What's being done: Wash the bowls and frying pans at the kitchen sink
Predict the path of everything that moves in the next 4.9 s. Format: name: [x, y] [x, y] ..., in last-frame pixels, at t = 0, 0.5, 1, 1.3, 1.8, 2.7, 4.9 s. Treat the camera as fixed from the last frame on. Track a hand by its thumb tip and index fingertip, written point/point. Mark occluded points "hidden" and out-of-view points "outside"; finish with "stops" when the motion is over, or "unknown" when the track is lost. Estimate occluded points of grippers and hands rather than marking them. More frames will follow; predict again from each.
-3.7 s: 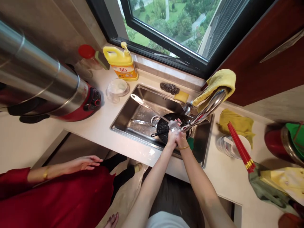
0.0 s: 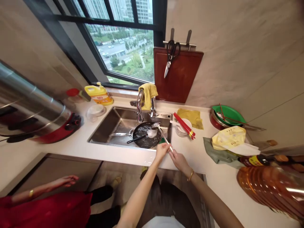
steel slotted ladle: [163, 135] [160, 116] [186, 124] outside hidden hidden hidden
left hand: [171, 143]/[171, 146] [160, 133]/[161, 130] [167, 147]/[164, 136] [186, 157]/[189, 147] [241, 198]/[243, 195] outside [136, 140]/[139, 140]
right hand: [170, 153]/[170, 154] [163, 124]/[160, 127] [183, 130]/[180, 134] outside/[290, 193] unknown

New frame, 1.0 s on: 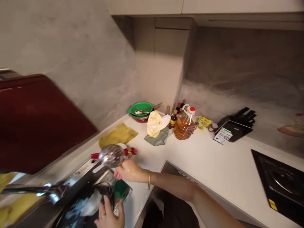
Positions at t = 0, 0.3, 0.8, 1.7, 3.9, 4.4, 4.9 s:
steel slotted ladle: [112, 158] [188, 127] [269, 92] [281, 99] hidden hidden hidden
small white dishcloth: [90, 205] hidden hidden hidden hidden hidden [92, 220]
left hand: [121, 199]/[106, 194] [146, 175]/[140, 164] [185, 152]/[184, 148] [219, 147]/[221, 146] outside unknown
right hand: [115, 167]/[116, 176] [191, 124]/[186, 133] [274, 84]/[267, 93] [283, 93]/[278, 100] [91, 204]/[94, 204] unknown

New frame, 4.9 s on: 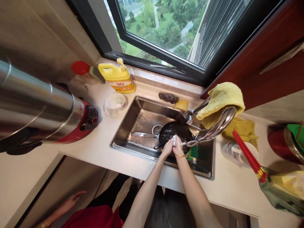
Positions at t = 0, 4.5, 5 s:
black-handled spatula: [160, 145] [159, 155] [162, 158]
left hand: [173, 140]/[175, 138] [154, 169]/[152, 170] [159, 172]/[158, 173]

